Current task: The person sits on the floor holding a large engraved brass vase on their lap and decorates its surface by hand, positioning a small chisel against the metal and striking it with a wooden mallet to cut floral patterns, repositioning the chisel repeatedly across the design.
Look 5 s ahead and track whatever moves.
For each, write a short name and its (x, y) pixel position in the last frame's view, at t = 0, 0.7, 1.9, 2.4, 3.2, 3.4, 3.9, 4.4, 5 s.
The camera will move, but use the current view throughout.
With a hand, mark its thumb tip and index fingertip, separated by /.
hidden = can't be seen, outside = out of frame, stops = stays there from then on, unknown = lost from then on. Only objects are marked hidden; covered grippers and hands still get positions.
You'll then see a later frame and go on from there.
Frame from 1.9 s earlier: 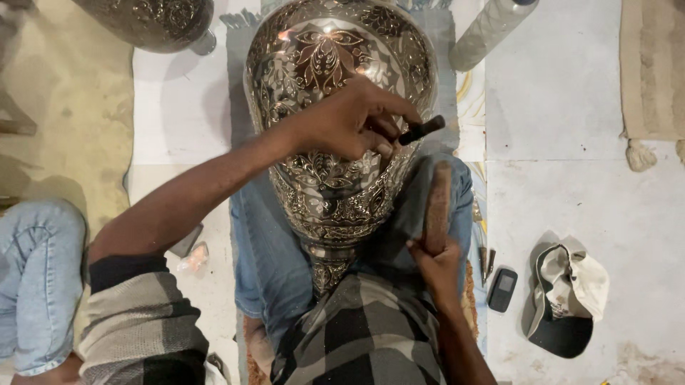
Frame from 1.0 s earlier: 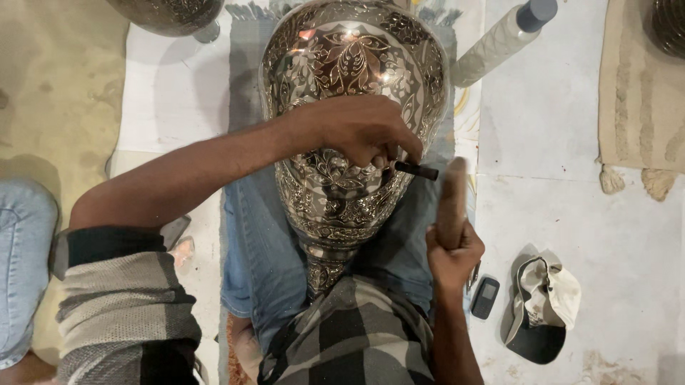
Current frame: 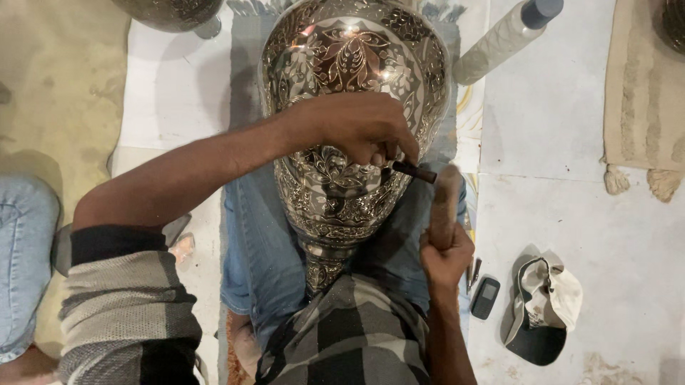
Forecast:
small dark metal chisel: (411, 170) (408, 171) (407, 177) (415, 155) (411, 167) (410, 168) (410, 170) (409, 171) (407, 174)
wooden mallet stick: (443, 212) (452, 211) (493, 261) (435, 230) (452, 210) (440, 208) (467, 227) (451, 212) (453, 222)
left hand: (383, 156)/(413, 163) (382, 153)/(401, 167) (380, 154)/(409, 166) (379, 145)/(415, 146) (388, 155)/(412, 158) (385, 153)/(409, 158) (383, 150)/(403, 161) stops
right hand: (424, 235)/(429, 233) (421, 225)/(426, 228) (439, 232)/(452, 240) (393, 243)/(405, 241) (421, 226)/(427, 226) (419, 230)/(425, 226) (422, 231)/(428, 234) (423, 228)/(427, 229) (422, 224)/(428, 225)

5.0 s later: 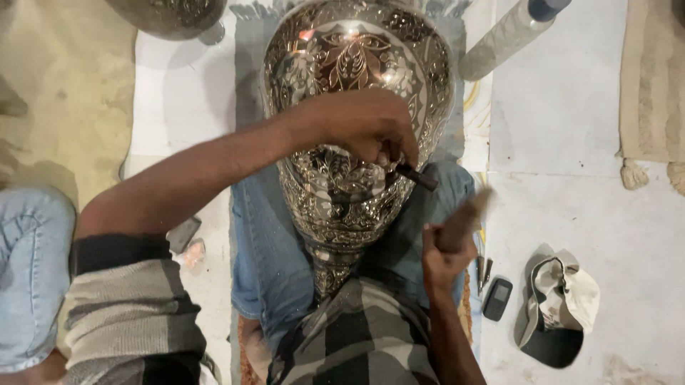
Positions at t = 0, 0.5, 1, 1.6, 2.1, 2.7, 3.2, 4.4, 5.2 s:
small dark metal chisel: (414, 175) (416, 178) (436, 131) (349, 93) (427, 154) (423, 176) (422, 181) (418, 188) (418, 188)
wooden mallet stick: (462, 222) (463, 218) (442, 232) (434, 220) (455, 225) (503, 258) (464, 219) (464, 247) (475, 252)
left hand: (392, 154)/(409, 167) (393, 155)/(413, 169) (399, 141)/(436, 121) (358, 113)/(362, 87) (394, 143)/(424, 149) (396, 154)/(417, 169) (393, 155)/(416, 168) (394, 158)/(413, 175) (391, 156)/(412, 177)
right hand: (431, 224)/(437, 226) (420, 226)/(424, 226) (406, 246)/(414, 244) (405, 247)/(436, 238) (413, 245)/(423, 240) (441, 235)/(456, 239) (435, 232)/(442, 233) (434, 236)/(436, 244) (436, 235)/(445, 236)

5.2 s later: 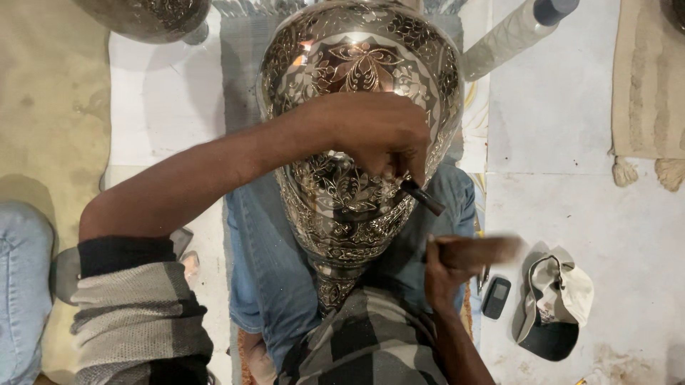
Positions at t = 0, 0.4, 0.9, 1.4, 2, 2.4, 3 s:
small dark metal chisel: (421, 196) (416, 188) (377, 128) (372, 144) (401, 154) (403, 151) (390, 149)
wooden mallet stick: (473, 251) (442, 220) (439, 219) (428, 190) (475, 162) (508, 134) (481, 126)
left hand: (393, 164)/(414, 185) (387, 158)/(413, 178) (381, 155)/(392, 125) (365, 149)/(379, 131) (363, 159)/(399, 143) (362, 158)/(401, 140) (352, 159)/(384, 135)
right hand: (433, 236)/(443, 236) (414, 236)/(423, 237) (399, 256)/(411, 251) (408, 244)/(427, 234) (463, 234)/(471, 222) (483, 207)/(492, 185) (475, 203)/(485, 193)

